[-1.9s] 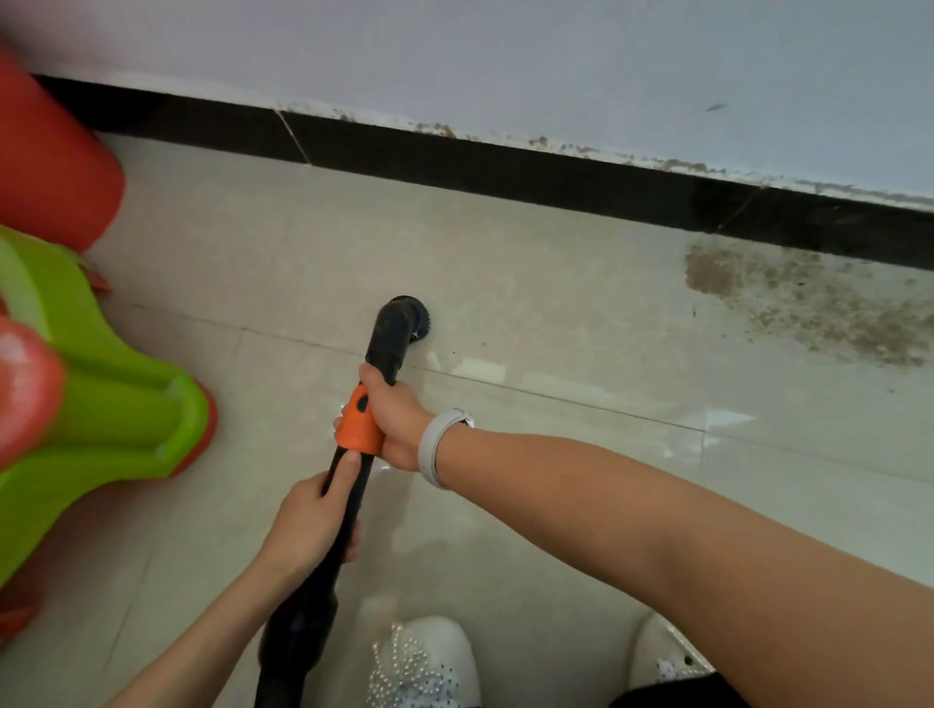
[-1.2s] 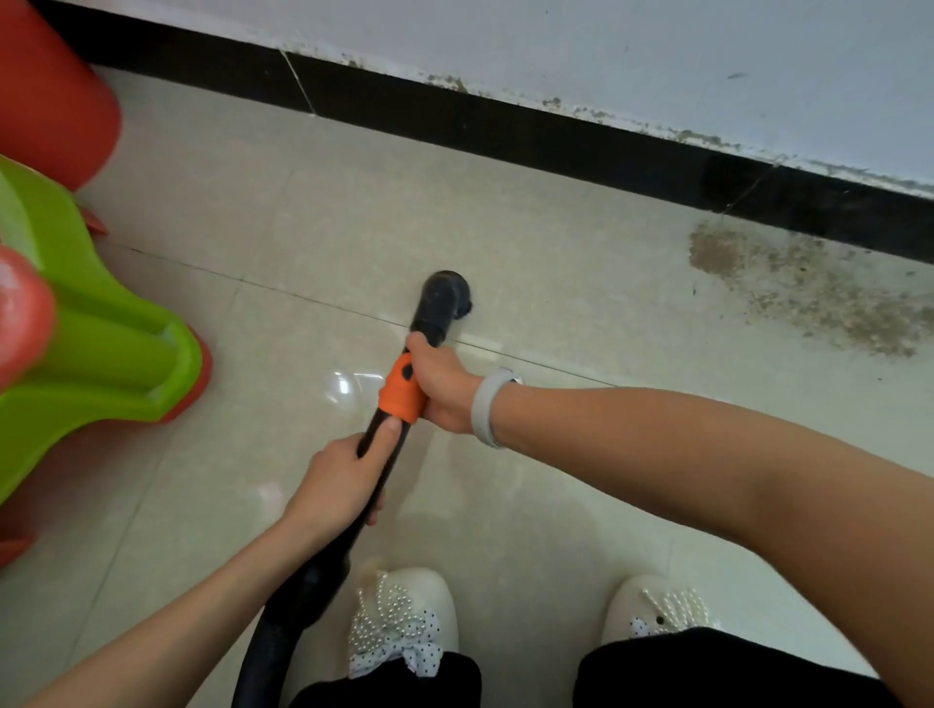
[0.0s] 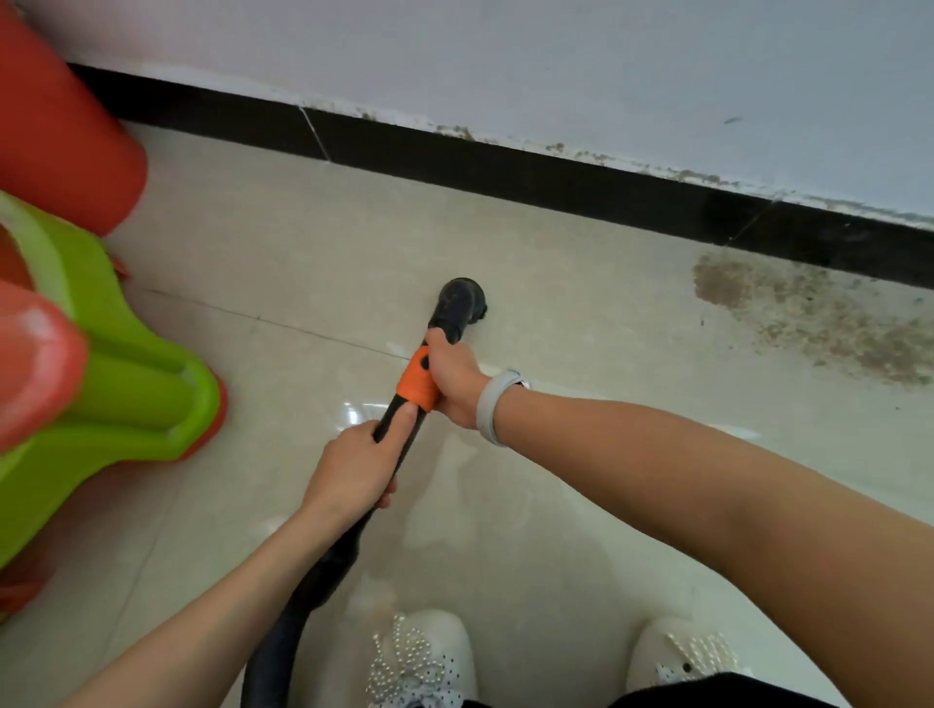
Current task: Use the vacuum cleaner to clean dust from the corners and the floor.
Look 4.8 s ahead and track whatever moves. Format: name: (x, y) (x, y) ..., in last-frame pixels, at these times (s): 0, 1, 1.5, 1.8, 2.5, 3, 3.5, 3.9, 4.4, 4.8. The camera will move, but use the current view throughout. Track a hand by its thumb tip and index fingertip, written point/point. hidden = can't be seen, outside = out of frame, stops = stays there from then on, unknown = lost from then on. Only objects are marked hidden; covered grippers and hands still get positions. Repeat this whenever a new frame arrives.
black vacuum hose wand with orange collar and round brush: (417, 384) (558, 405) (647, 437) (592, 388) (670, 470) (584, 368) (645, 399) (707, 409) (641, 372) (636, 338)
left hand: (411, 401)/(399, 454) (553, 423)/(523, 463) (640, 447)/(601, 481) (586, 399)/(555, 440) (666, 480)/(620, 506) (579, 380)/(555, 419) (647, 416)/(617, 453) (704, 429)/(670, 466) (629, 394)/(612, 445) (626, 354)/(613, 412)
right hand: (425, 340)/(421, 357) (568, 363)/(557, 378) (665, 403)/(649, 413) (607, 354)/(603, 368) (700, 442)/(670, 461) (607, 329)/(581, 347) (655, 353)/(649, 370) (723, 365)/(708, 382) (660, 325)/(650, 345) (638, 292)/(636, 313)

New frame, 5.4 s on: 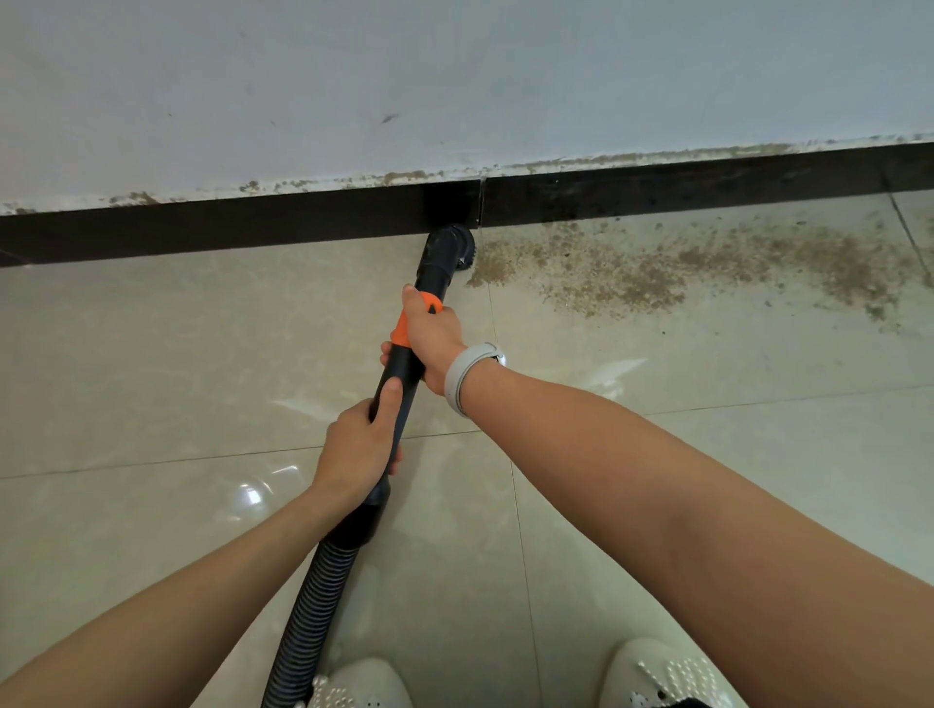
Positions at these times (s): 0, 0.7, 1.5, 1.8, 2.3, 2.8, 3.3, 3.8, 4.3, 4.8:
black vacuum hose wand with orange collar and round brush: (403, 337) (455, 323) (538, 302) (577, 290) (634, 274) (662, 261) (492, 298) (391, 337) (415, 348) (410, 329)
left hand: (393, 374)/(398, 427) (444, 358)/(439, 406) (527, 333)/(505, 379) (562, 322)/(536, 366) (618, 303)/(582, 343) (647, 288)/(604, 329) (479, 336)/(467, 386) (378, 375)/(377, 434) (402, 389)/(400, 447) (399, 367)/(399, 424)
right hand: (405, 290)/(411, 312) (460, 280)/(458, 303) (547, 262)/(538, 286) (585, 252)/(571, 278) (643, 237)/(624, 264) (675, 226)/(655, 253) (500, 253)/(493, 281) (390, 292)/(394, 321) (418, 304)/(421, 331) (413, 283)/(417, 309)

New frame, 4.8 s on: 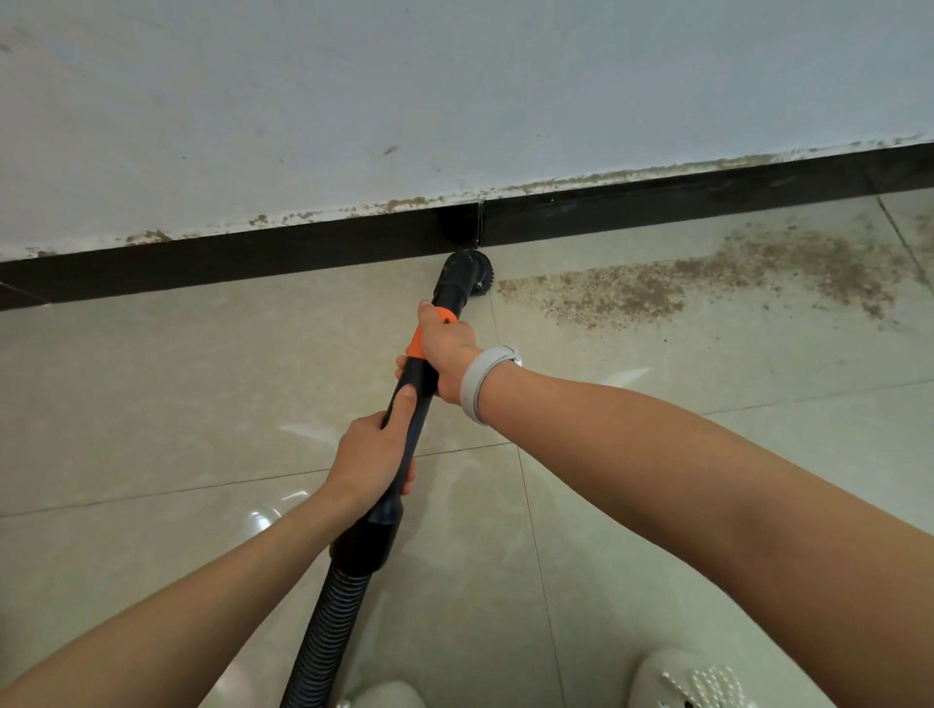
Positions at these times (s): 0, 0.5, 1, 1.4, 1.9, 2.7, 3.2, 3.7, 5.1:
black vacuum hose wand with orange collar and round brush: (417, 349) (444, 372) (460, 352) (492, 347) (550, 332) (637, 306) (680, 298) (574, 323) (574, 349)
left hand: (409, 386)/(411, 442) (434, 411)/(431, 467) (452, 389)/(446, 445) (487, 382)/(475, 439) (545, 366)/(529, 418) (633, 333)/(604, 380) (674, 322)/(640, 369) (562, 358)/(538, 411) (564, 381)/(540, 433)
right hand: (418, 305)/(423, 330) (450, 330)/(452, 353) (465, 310)/(466, 336) (497, 307)/(497, 331) (556, 293)/(549, 321) (645, 271)/(633, 296) (687, 265)/(677, 292) (577, 283)/(567, 311) (578, 310)/(568, 337)

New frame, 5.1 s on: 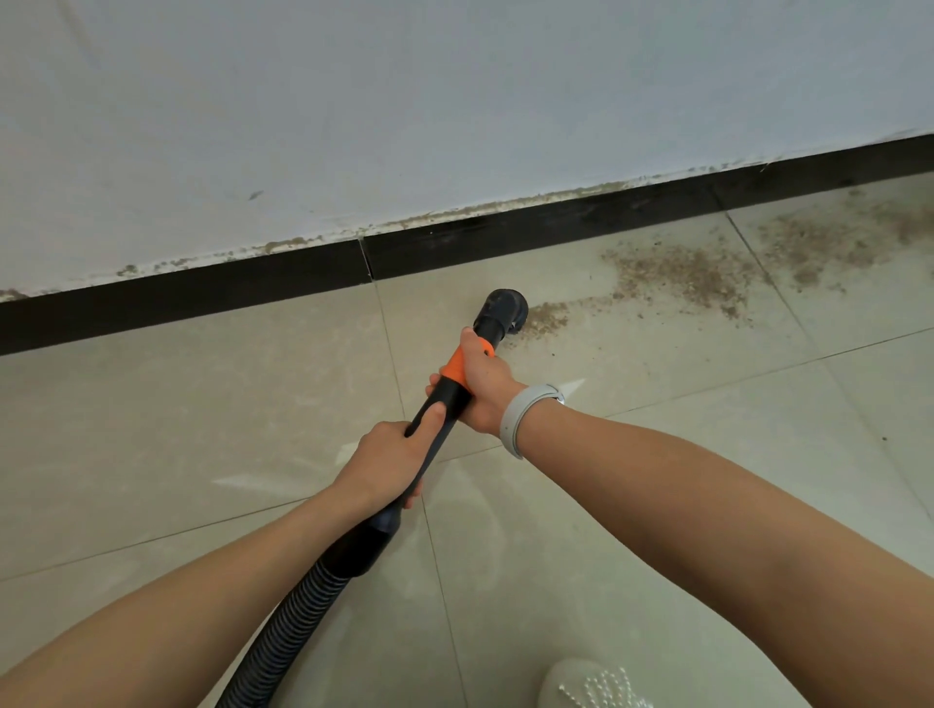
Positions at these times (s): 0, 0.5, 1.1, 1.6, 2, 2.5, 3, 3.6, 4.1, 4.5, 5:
black vacuum hose wand with orange collar and round brush: (454, 371) (526, 346) (576, 323) (453, 374) (369, 412) (405, 427) (483, 393) (559, 355) (395, 411) (422, 470) (494, 391)
left hand: (441, 403)/(424, 457) (513, 373)/(490, 421) (561, 348)/(539, 395) (431, 408)/(410, 460) (344, 447)/(323, 508) (378, 465)/(355, 522) (465, 424)/(433, 477) (546, 379)/(510, 425) (367, 440)/(333, 498) (392, 498)/(345, 552) (474, 412)/(433, 463)
right hand: (457, 333)/(453, 360) (528, 313)/(518, 339) (578, 292)/(569, 319) (455, 335)/(450, 362) (373, 368)/(374, 393) (405, 383)/(403, 412) (485, 353)/(474, 384) (564, 317)/(551, 346) (407, 370)/(400, 399) (441, 426)/(427, 454) (509, 353)/(495, 380)

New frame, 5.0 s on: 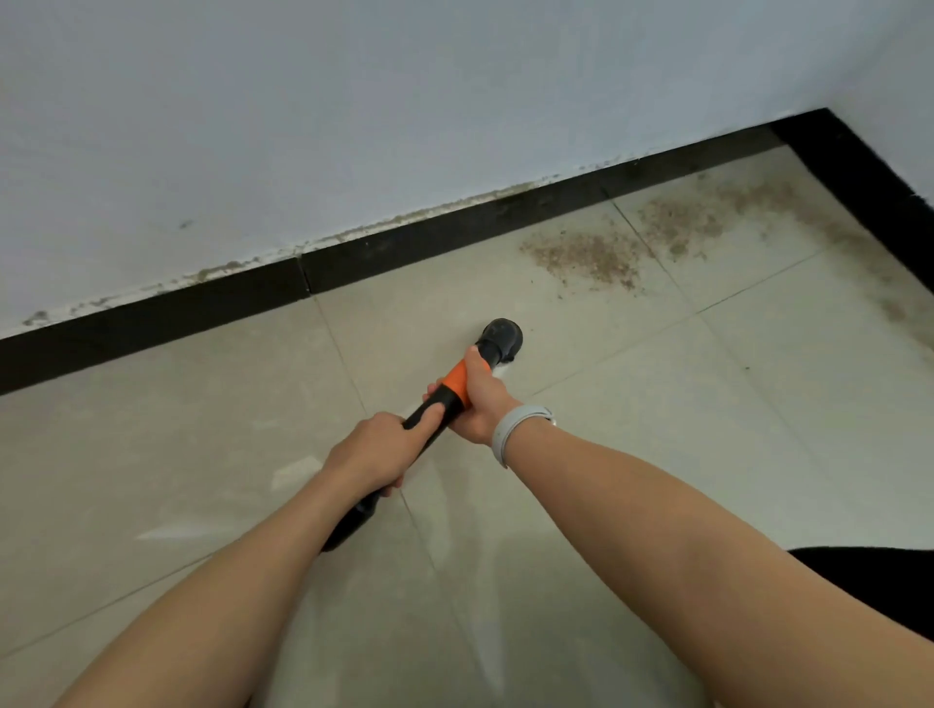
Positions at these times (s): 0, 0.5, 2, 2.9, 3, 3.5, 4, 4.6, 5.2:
black vacuum hose wand with orange collar and round brush: (454, 382) (524, 387) (680, 332) (506, 332) (497, 326) (494, 299) (539, 283) (589, 256) (633, 235)
left hand: (442, 404)/(411, 456) (515, 402)/(489, 448) (681, 345)/(639, 376) (508, 357)/(501, 406) (501, 352)/(500, 401) (498, 321)/(497, 366) (545, 301)/(537, 341) (605, 269)/(593, 308) (643, 249)/(628, 286)
right hand: (461, 346)/(450, 373) (526, 352)/(513, 378) (677, 307)/(664, 329) (497, 300)/(494, 322) (487, 299)/(487, 319) (483, 274)/(484, 295) (528, 260)/(522, 279) (579, 236)/(572, 256) (621, 217)/(615, 238)

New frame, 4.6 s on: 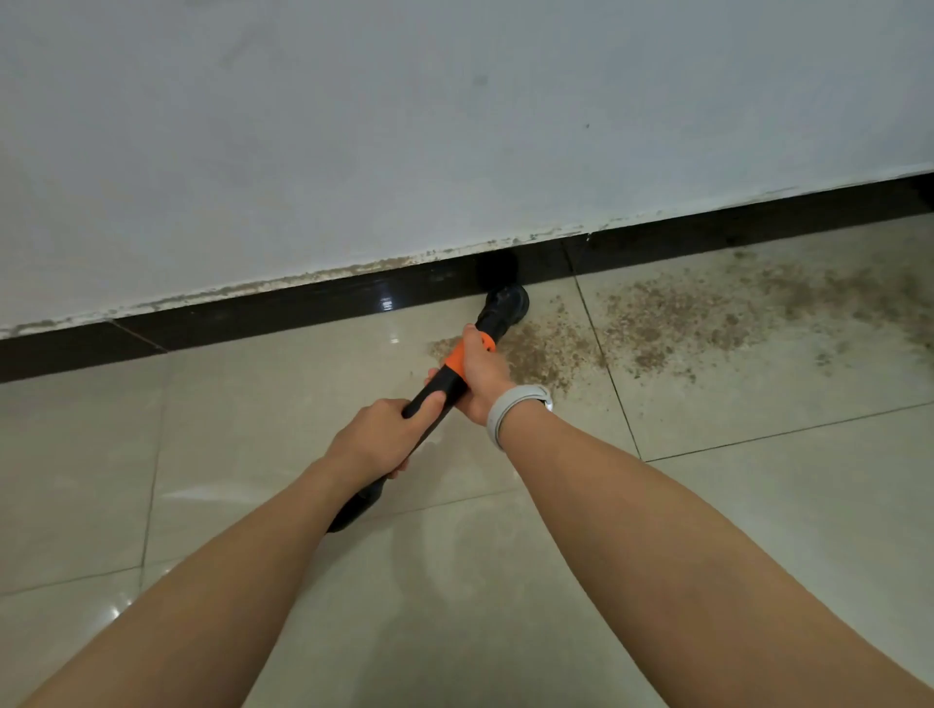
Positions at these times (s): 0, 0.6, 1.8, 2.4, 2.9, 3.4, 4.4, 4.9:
black vacuum hose wand with orange collar and round brush: (454, 362) (532, 341) (318, 446) (344, 425) (361, 422) (413, 419) (473, 393) (522, 376)
left hand: (444, 390)/(421, 438) (519, 369)/(491, 414) (293, 489)/(279, 550) (326, 460)/(318, 524) (344, 459)/(330, 519) (390, 465)/(383, 509) (441, 458)/(427, 501) (495, 435)/(475, 480)
right hand: (461, 330)/(457, 352) (534, 311)/(527, 336) (314, 407)/(326, 429) (346, 385)/(359, 406) (365, 382)/(376, 403) (418, 375)/(421, 398) (468, 370)/(462, 394) (519, 353)/(509, 380)

